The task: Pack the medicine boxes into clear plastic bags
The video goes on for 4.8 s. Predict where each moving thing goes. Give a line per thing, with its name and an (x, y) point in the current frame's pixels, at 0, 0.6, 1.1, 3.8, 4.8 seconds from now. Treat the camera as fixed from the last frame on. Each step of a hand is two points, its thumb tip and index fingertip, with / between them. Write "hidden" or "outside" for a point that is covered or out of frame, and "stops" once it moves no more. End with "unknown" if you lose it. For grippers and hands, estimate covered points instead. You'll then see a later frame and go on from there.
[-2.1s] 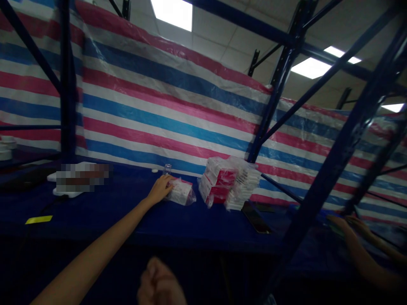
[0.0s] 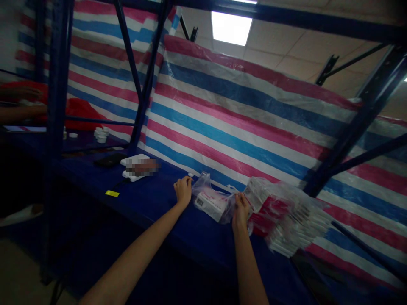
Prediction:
pink and white medicine box: (212, 203) (212, 203) (212, 203) (212, 203) (232, 198)
clear plastic bag: (214, 200) (212, 197) (213, 210) (214, 210) (191, 181)
left hand: (191, 178)/(193, 179) (206, 202)/(209, 201) (195, 193)/(197, 191) (206, 194)/(204, 188) (202, 187)/(201, 179)

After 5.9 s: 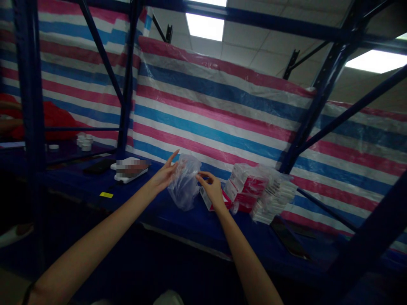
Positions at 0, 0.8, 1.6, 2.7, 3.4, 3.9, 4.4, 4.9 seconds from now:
clear plastic bag: (185, 181) (185, 182) (187, 190) (174, 195) (167, 195) (159, 199) (158, 203) (168, 192)
left hand: (180, 165)/(178, 151) (158, 151)/(160, 146) (175, 204)/(179, 181) (158, 212)/(166, 192) (147, 208)/(160, 210) (134, 224)/(142, 221) (153, 217)/(150, 224) (155, 195)/(158, 185)
right hand: (197, 177)/(198, 173) (211, 174)/(212, 169) (209, 188)/(196, 187) (191, 204)/(193, 198) (172, 221)/(175, 195) (160, 227)/(156, 210) (178, 213)/(172, 200) (176, 212)/(172, 200)

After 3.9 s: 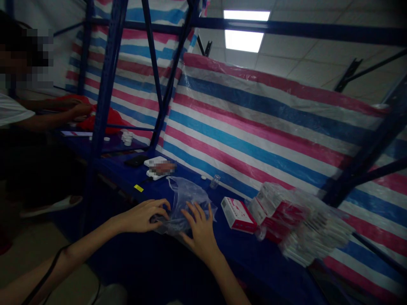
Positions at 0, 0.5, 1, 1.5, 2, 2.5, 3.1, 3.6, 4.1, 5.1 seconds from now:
clear plastic bag: (186, 203) (185, 208) (193, 198) (189, 192) (190, 193) (187, 193) (191, 194) (187, 184) (190, 186) (190, 186)
pink and white medicine box: (280, 204) (280, 204) (280, 204) (280, 204) (280, 204) (276, 201) (272, 198) (233, 207) (217, 231) (218, 223)
clear plastic bag: (280, 201) (280, 201) (280, 201) (280, 201) (280, 201) (276, 198) (272, 195) (231, 204) (220, 234) (229, 220)
left hand: (161, 222)/(168, 221) (177, 220)/(172, 226) (179, 197)/(182, 188) (197, 209)/(201, 197) (196, 207)/(203, 196) (187, 204)/(191, 200) (191, 212)/(195, 205) (189, 201)/(193, 190) (216, 217)/(218, 211) (206, 189)/(206, 179)
right hand: (182, 231)/(181, 213) (203, 223)/(198, 208) (199, 221)/(196, 207) (202, 213)/(202, 200) (269, 186)/(279, 176) unknown

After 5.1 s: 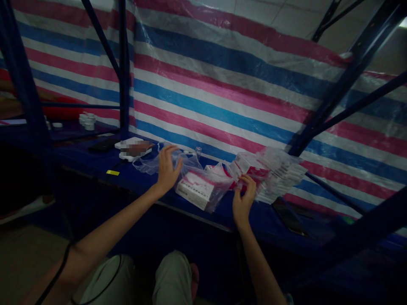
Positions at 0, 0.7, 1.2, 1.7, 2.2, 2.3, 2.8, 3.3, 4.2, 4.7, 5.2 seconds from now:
pink and white medicine box: (197, 188) (197, 188) (197, 188) (197, 188) (196, 185) (196, 186) (194, 184) (203, 167) (223, 164) (223, 168) (223, 169)
clear plastic bag: (205, 183) (199, 199) (197, 200) (197, 196) (197, 199) (197, 200) (198, 200) (194, 179) (179, 155) (169, 139) (179, 148)
left hand: (182, 160)/(181, 151) (175, 187)/(178, 185) (184, 177)/(187, 173) (187, 175)/(191, 175) (183, 181)/(185, 174) (182, 185)/(185, 173) (183, 189)/(183, 179) (186, 177)/(185, 161) unknown
right hand: (238, 185)/(236, 178) (209, 206)/(209, 207) (214, 190)/(213, 182) (216, 180)/(215, 173) (198, 193)/(205, 174) (201, 202)/(206, 173) (189, 199)/(190, 169) (204, 163)/(209, 155) (214, 161)/(226, 156) (213, 162)/(224, 160) (214, 159)/(223, 157)

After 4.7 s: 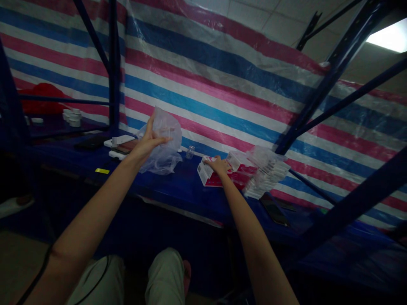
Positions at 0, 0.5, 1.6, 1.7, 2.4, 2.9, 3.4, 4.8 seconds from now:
clear plastic bag: (163, 137) (174, 146) (173, 161) (178, 163) (177, 156) (171, 166) (167, 170) (166, 152)
left hand: (170, 140)/(161, 116) (184, 152)/(173, 121) (171, 146)/(170, 130) (160, 138)/(160, 128) unknown
right hand: (206, 160)/(216, 158) (207, 157)/(216, 155) (198, 153)/(198, 154) (207, 150)/(208, 152) (204, 153)/(205, 153) (189, 178)/(181, 168) (182, 174)/(176, 173) (189, 143)/(186, 145)

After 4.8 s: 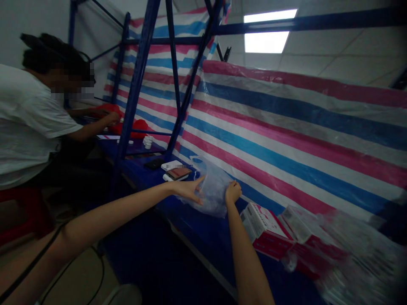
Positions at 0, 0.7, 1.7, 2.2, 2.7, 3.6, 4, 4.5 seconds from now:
clear plastic bag: (211, 186) (204, 192) (213, 195) (211, 195) (209, 191) stops
medicine box in a clear bag: (310, 233) (310, 233) (310, 233) (310, 233) (301, 226) (307, 226) (309, 217) (250, 218)
left hand: (201, 198)/(206, 175) (184, 183)/(194, 177) (212, 196)/(213, 185) (206, 189)/(210, 189) (206, 190)/(207, 194) (208, 196)/(207, 201) (209, 195)/(208, 200) (246, 202)/(245, 186)

